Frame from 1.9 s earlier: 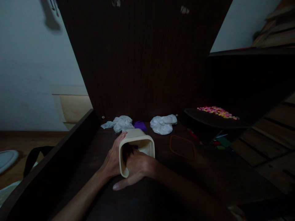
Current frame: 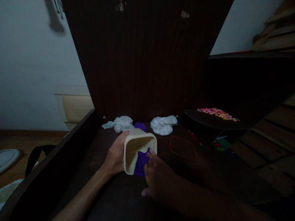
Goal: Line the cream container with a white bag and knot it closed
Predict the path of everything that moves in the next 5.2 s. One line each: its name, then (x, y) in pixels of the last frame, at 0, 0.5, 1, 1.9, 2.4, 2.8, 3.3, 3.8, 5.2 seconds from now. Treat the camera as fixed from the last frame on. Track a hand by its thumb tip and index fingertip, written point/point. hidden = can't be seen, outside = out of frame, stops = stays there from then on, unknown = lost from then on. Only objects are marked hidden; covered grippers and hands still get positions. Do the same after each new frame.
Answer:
purple cloth: (142, 163) (137, 153) hidden hidden (134, 165) (134, 165) (136, 165) (137, 165) (142, 163)
left hand: (134, 156)/(129, 134) (136, 160)/(132, 137) (136, 161)/(133, 137) (134, 159)/(134, 139) (135, 161)/(133, 137) (134, 160)/(132, 137) (136, 164)/(133, 138) (135, 162)/(133, 138) (136, 166)/(134, 139)
right hand: (140, 198)/(145, 170) (140, 183)/(140, 164) unknown

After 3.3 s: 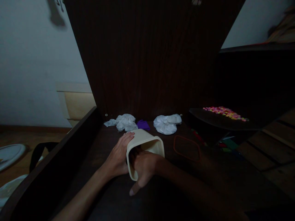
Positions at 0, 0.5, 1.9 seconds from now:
purple cloth: (139, 165) (140, 166) (145, 163)
right hand: (133, 198)/(133, 165) (146, 216)/(138, 171) (150, 215)/(140, 164)

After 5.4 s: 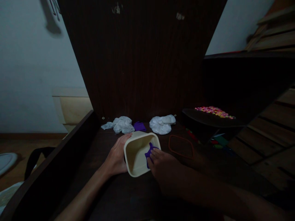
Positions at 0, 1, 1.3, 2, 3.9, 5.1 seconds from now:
cream plastic container: (142, 153) (132, 139) (128, 134) (128, 136) (137, 151) (136, 144)
purple cloth: (151, 155) (156, 135) (158, 137) (151, 147) (146, 126) hidden
white plastic bag: (120, 125) (120, 125) (120, 125) (120, 125) (119, 122) (130, 104)
left hand: (137, 162)/(133, 136) (133, 155)/(124, 134) (131, 150)/(120, 133) (129, 151)/(123, 135) (129, 185)/(130, 143) (136, 163)/(128, 134)
right hand: (150, 177)/(143, 166) (156, 130)/(155, 130) (158, 130)/(158, 129) (148, 140)/(148, 138) (128, 129)/(126, 122) (141, 95)/(144, 97)

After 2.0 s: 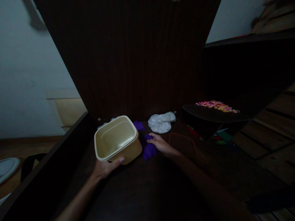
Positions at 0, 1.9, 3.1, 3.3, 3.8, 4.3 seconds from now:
cream plastic container: (118, 141) (134, 158) (132, 149) (131, 151) (132, 155) (132, 155)
purple cloth: (149, 148) (144, 125) hidden hidden hidden hidden
white plastic bag: (106, 123) (112, 124) (119, 105) (121, 103) (120, 118) (119, 122)
left hand: (124, 155)/(119, 137) (126, 192)/(126, 146) (133, 168)/(124, 136) (124, 176)/(115, 134) (109, 130)/(107, 114) (118, 132)/(99, 97)
right hand: (146, 140)/(146, 138) (126, 130)/(123, 122) (135, 93)/(138, 95) (138, 90)/(140, 91) (138, 99)/(152, 103) (143, 124)/(157, 122)

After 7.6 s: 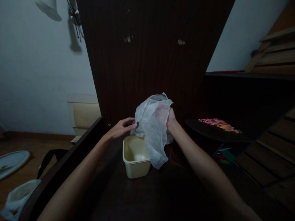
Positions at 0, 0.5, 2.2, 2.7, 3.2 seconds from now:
white plastic bag: (153, 126) (147, 118) (127, 158) (121, 158) (124, 159)
left hand: (138, 126)/(138, 122) (111, 101)/(110, 104) (110, 179)/(106, 191) (134, 167)/(136, 156) (138, 178)/(145, 178)

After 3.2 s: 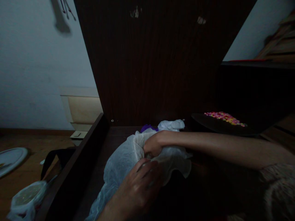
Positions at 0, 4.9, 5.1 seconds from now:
white plastic bag: (136, 160) hidden (156, 174)
red plastic rim ring: hidden (204, 142) (209, 134)
right hand: (150, 156)/(147, 161) (205, 153)/(202, 133) (207, 149)/(203, 123)

